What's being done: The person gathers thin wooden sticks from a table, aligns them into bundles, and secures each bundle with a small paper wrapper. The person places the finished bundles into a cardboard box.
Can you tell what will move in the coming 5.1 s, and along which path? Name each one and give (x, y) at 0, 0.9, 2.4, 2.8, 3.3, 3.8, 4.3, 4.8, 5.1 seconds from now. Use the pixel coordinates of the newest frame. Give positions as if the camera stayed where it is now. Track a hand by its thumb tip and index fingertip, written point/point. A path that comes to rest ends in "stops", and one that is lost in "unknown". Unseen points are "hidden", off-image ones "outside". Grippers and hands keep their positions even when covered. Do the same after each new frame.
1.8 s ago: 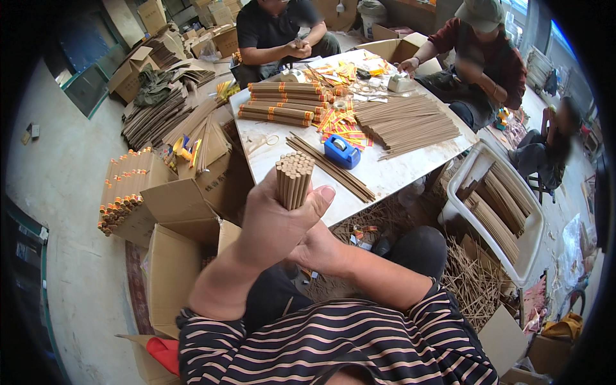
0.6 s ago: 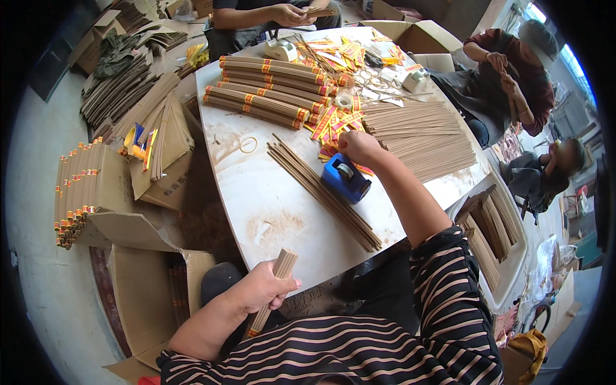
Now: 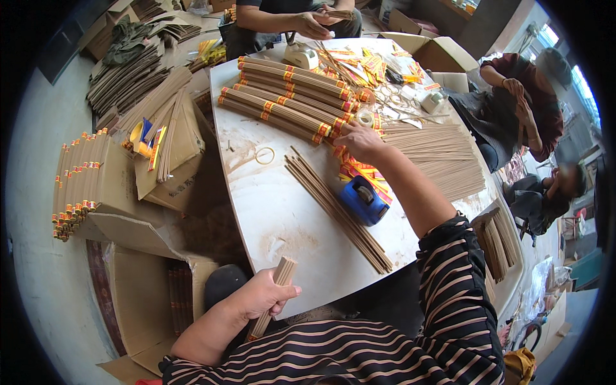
bundle of thin wooden sticks: (271, 298) (272, 310) (305, 334) (312, 339) (312, 335) (327, 340) (333, 342) (333, 347) (334, 351)
red and yellow paper wrapper: hidden (311, 262) (327, 315) (329, 319) (329, 315) (344, 322) (347, 324) (352, 330) (349, 334)
left hand: (302, 289)/(289, 292) (314, 274)/(302, 278) (324, 331)/(326, 320) (320, 326)/(326, 331) (322, 326)/(326, 330) (340, 337)/(342, 330) (348, 340)/(351, 339) (352, 340)/(351, 344) (352, 340)/(353, 345)
right hand: (347, 147)/(336, 146) (331, 271)/(327, 270) (327, 323)/(333, 323) (330, 328)/(338, 328) (332, 324)/(345, 313) (345, 336)/(335, 325) (350, 341)/(344, 328) (353, 345)/(345, 326) (356, 344)/(346, 331)

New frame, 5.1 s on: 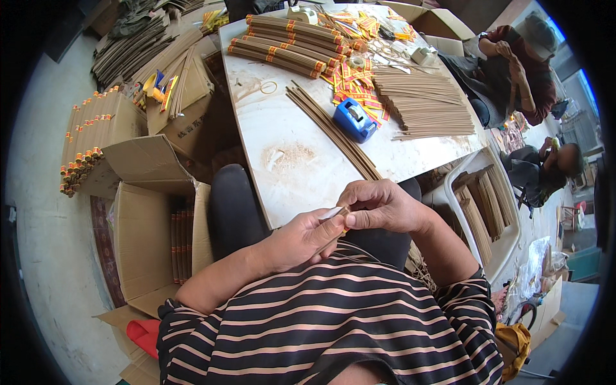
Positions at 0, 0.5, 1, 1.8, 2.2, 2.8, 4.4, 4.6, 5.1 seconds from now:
bundle of thin wooden sticks: (325, 236) (321, 247) (317, 246) (309, 219) (302, 232) (301, 233) (295, 214) (295, 212) (291, 216)
red and yellow paper wrapper: (340, 215) (343, 222) (341, 227) (324, 196) (321, 202) (324, 200) (319, 189) (317, 187) (316, 184)
left hand: (342, 217)/(345, 237) (340, 220)/(350, 231) (327, 209)/(346, 230) (318, 201)/(326, 209) (312, 196)/(327, 208) (314, 189)/(331, 209) (313, 180)/(318, 193) (311, 178)/(318, 193) (310, 175)/(319, 191)
right hand: (347, 223)/(337, 214) (347, 228)/(340, 218) (350, 229)/(341, 223) (326, 209)/(328, 210) (328, 207)/(326, 210) (327, 211)/(323, 191) (367, 121)/(368, 127) (372, 124)/(371, 128) (377, 136)/(375, 139)

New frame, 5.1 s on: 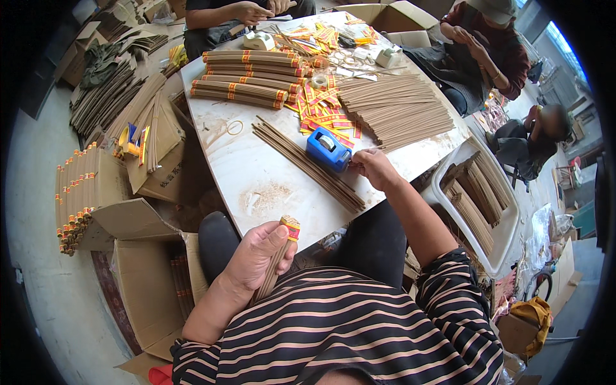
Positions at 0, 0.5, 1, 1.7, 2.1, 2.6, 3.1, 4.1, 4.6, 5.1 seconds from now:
bundle of thin wooden sticks: (272, 267) (271, 267) (262, 277) (265, 277) (264, 282) (271, 279) (271, 286) (310, 145) (252, 182) (257, 171)
red and yellow paper wrapper: (291, 231) (289, 230) (275, 226) (280, 228) (283, 234) (288, 246) (286, 255) (295, 222) hidden hidden
left hand: (282, 226)/(296, 236) (280, 225)/(292, 235) (287, 232)/(287, 234) (294, 242)/(292, 235) (270, 233)/(292, 244) (270, 230)/(302, 251) (263, 239)/(307, 264) (245, 208)/(239, 196) (278, 164)/(252, 125) (288, 138)/(239, 102)
right hand: (352, 157)/(351, 159) (350, 156)/(350, 162) (300, 237)/(302, 236) (288, 233)/(301, 226) (288, 242)/(290, 216) (297, 260)/(281, 233) (302, 256)/(276, 234) (284, 175)/(290, 166) (243, 211)/(249, 186) (249, 198)/(260, 181)

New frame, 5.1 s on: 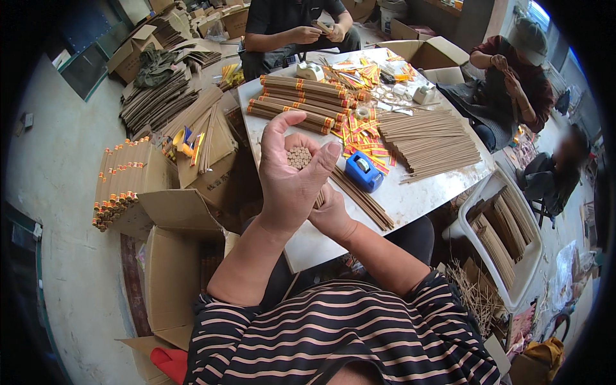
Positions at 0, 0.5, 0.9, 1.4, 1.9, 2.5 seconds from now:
bundle of thin wooden sticks: (307, 175) (304, 175) (301, 180) (307, 200) (301, 186) (293, 190)
left hand: (336, 147)/(302, 117) (324, 143)/(302, 117) (295, 118)/(279, 98) (272, 109)/(265, 107) (252, 86)/(253, 97) (277, 115)/(269, 128)
right hand: (295, 202)/(306, 189) (290, 203)/(299, 189) (287, 207)/(293, 173) (286, 208)/(299, 208) (282, 196)/(295, 197) (286, 212)/(296, 208)

